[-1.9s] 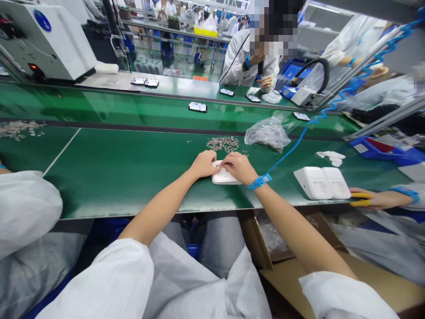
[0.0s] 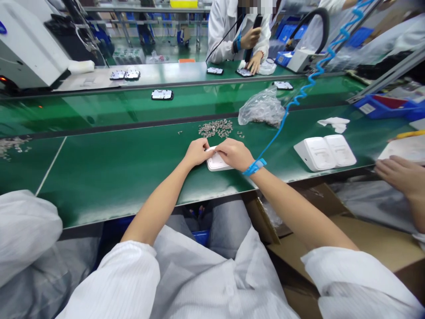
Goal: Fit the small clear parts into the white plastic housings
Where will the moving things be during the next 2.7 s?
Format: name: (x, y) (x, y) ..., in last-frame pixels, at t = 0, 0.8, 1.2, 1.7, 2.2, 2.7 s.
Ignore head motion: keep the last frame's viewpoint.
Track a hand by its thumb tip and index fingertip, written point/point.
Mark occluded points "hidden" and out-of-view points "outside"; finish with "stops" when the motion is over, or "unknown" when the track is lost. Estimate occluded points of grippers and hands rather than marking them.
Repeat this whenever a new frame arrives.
right hand: (219, 150)/(215, 152) (220, 151)/(217, 154) (221, 150)/(217, 153) (219, 151)/(215, 153) (222, 149)/(218, 141) (222, 151)/(217, 149)

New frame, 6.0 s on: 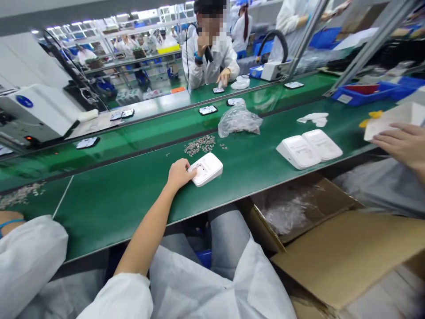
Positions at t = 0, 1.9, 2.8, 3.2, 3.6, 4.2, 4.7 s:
white plastic housing: (206, 169) hidden (110, 183) hidden hidden hidden hidden
white plastic housing: (298, 152) (298, 152) (253, 158) (221, 168) (221, 170) (214, 172) (217, 174)
left hand: (193, 170)/(188, 170) (206, 168)/(206, 168) (205, 168)/(206, 168) (209, 171)/(206, 167) (212, 177)/(211, 177) (200, 161)/(200, 163) (204, 168)/(201, 171)

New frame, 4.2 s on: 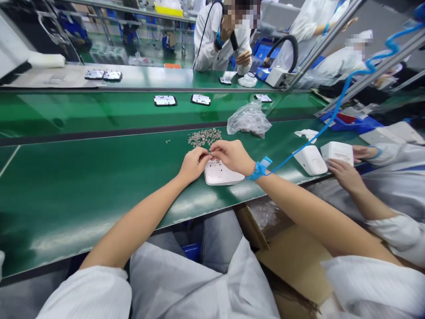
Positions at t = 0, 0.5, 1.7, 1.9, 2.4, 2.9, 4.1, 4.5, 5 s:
white plastic housing: (224, 171) (223, 173) (222, 174) (222, 173) (222, 172) (202, 172) (96, 169) stops
white plastic housing: (310, 160) (310, 160) (310, 160) (310, 160) (310, 160) (271, 158) (208, 178) stops
left hand: (209, 156)/(208, 158) (210, 164)/(207, 167) (211, 165)/(207, 167) (212, 166)/(207, 167) (213, 168)/(207, 169) (188, 172)/(183, 173) (186, 149)/(185, 151) (195, 163)/(195, 165) (193, 170)/(187, 171)
right hand: (213, 153)/(209, 155) (216, 164)/(218, 166) (220, 168)/(217, 171) (221, 165)/(215, 164) (219, 166)/(218, 162) (254, 155)/(254, 151) (203, 153)/(200, 149) (206, 164)/(204, 166) (201, 170)/(202, 172)

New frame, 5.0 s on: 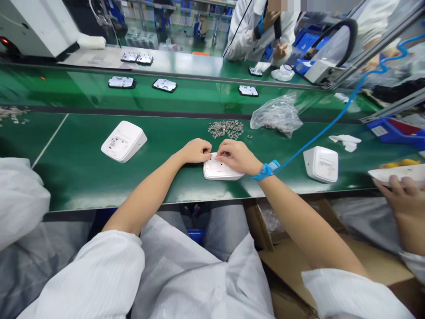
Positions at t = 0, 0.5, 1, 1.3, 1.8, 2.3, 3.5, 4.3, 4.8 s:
white plastic housing: (222, 167) (223, 168) (223, 168) (222, 168) (222, 168) (222, 167) (201, 162) (120, 142) (120, 142)
white plastic housing: (321, 164) (321, 164) (321, 164) (321, 164) (321, 164) (321, 164) (321, 164) (232, 166) (233, 169)
left hand: (209, 157)/(203, 156) (212, 160)/(203, 157) (211, 161)/(204, 157) (213, 161)/(204, 157) (211, 160)/(204, 158) (213, 161)/(205, 157) (189, 162)/(181, 161) (228, 160)/(217, 157) (222, 163)/(215, 160)
right hand: (218, 158)/(218, 160) (217, 157)/(221, 159) (219, 158)/(220, 160) (223, 159)/(219, 160) (224, 160)/(218, 162) (221, 161)/(216, 166) (264, 146)/(266, 140) (252, 137)/(248, 138) (255, 135)/(253, 136)

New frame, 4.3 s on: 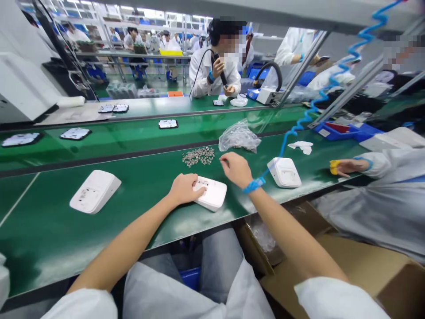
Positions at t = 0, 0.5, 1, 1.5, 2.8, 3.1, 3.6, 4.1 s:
white plastic housing: (210, 193) (210, 197) (207, 199) (207, 199) (207, 199) (206, 200) (211, 207) (210, 208)
left hand: (205, 189)/(194, 188) (200, 192)/(193, 191) (196, 179)/(199, 181) (195, 180)/(195, 180) (184, 174)/(186, 177) (196, 184)/(198, 179) (199, 193)/(195, 194) (198, 193)/(194, 193)
right hand: (222, 163)/(218, 164) (225, 160)/(225, 161) (197, 179)/(199, 179) (196, 180)/(193, 178) (210, 179)/(209, 179) (212, 185)/(209, 189) (207, 195)/(204, 198) (207, 195)/(204, 197)

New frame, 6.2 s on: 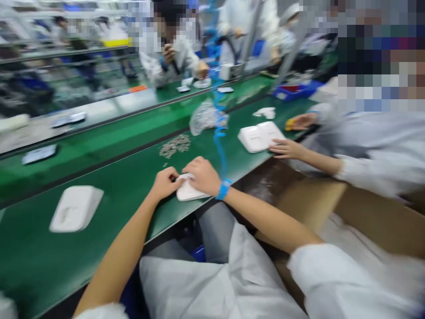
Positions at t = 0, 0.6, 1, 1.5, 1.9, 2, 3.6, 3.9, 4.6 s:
left hand: (186, 174)/(183, 172) (179, 182)/(173, 182) (180, 184)/(174, 182) (180, 184)/(173, 182) (181, 184)/(173, 182) (180, 183)/(173, 182) (177, 181)/(173, 185) stops

